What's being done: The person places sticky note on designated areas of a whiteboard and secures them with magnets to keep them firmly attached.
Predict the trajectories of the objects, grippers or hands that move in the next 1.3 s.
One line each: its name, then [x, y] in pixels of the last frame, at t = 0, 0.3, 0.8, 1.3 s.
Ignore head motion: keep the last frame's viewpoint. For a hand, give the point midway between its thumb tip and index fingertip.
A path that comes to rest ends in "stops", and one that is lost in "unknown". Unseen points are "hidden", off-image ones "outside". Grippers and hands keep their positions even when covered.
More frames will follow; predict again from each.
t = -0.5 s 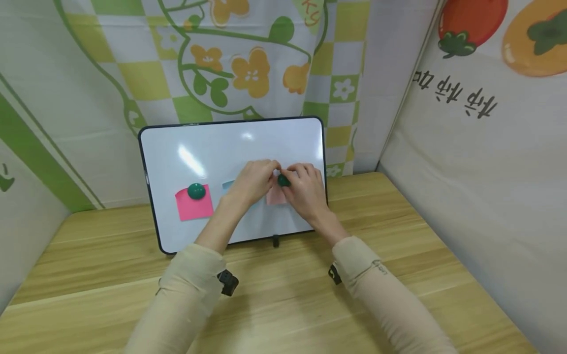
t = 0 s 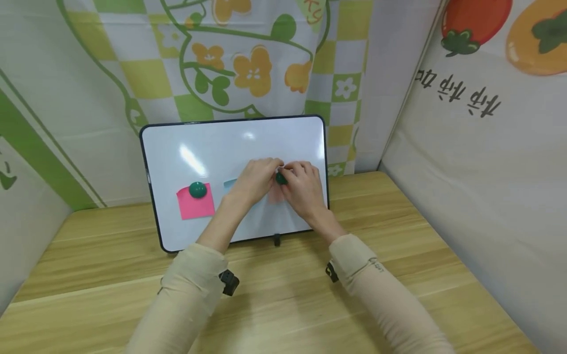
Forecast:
left hand: [272, 169] [271, 169] [270, 172] [268, 182]

